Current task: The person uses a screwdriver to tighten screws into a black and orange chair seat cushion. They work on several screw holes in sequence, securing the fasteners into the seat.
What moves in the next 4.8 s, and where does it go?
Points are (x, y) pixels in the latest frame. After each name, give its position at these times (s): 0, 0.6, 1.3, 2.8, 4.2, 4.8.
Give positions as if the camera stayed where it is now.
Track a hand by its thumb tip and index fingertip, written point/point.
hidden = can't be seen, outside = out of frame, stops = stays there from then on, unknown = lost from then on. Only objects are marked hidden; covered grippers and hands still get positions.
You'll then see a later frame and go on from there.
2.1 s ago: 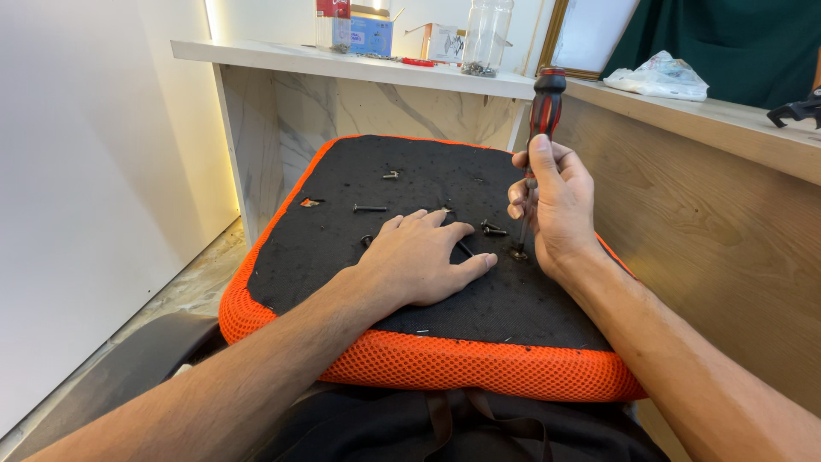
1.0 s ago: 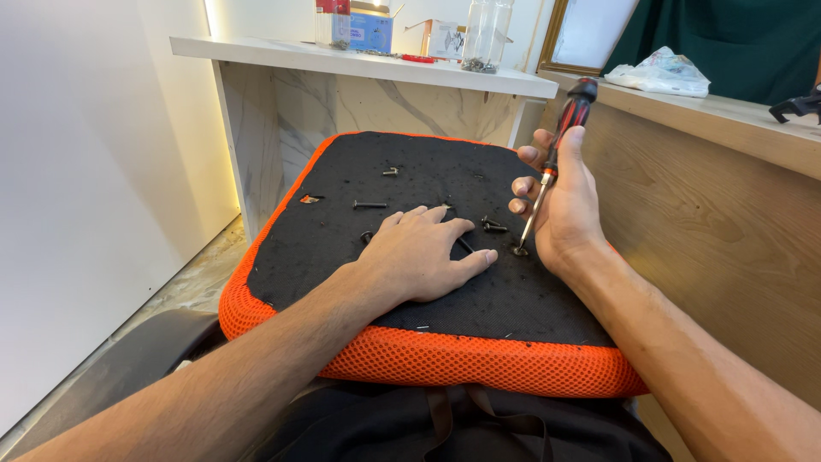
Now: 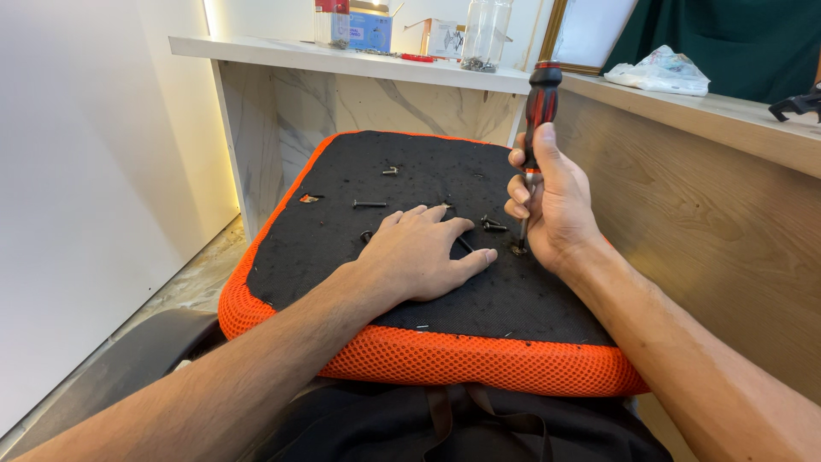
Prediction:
red and black screwdriver: (535, 146) (552, 147) (551, 146) (555, 147) (539, 143) (546, 148)
right hand: (554, 127)/(526, 145) (577, 126)/(530, 141) (554, 129)/(534, 143) (558, 125)/(536, 143) (549, 127)/(527, 136) (571, 129)/(527, 136)

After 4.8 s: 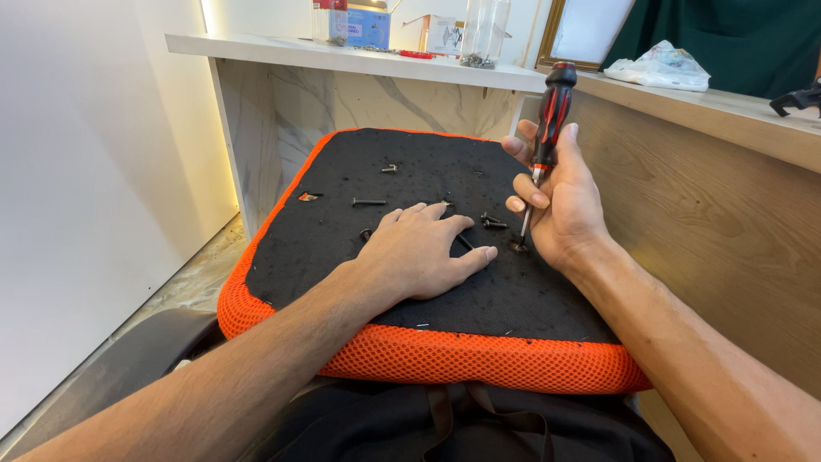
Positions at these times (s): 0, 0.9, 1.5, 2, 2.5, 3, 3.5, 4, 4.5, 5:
right hand: (570, 126)/(526, 133) (580, 127)/(535, 133) (575, 128)/(533, 132) (550, 130)/(530, 134) (560, 123)/(533, 135) (570, 121)/(535, 131) (556, 125)/(540, 135) (584, 123)/(541, 134) (575, 128)/(537, 137) (579, 130)/(536, 135)

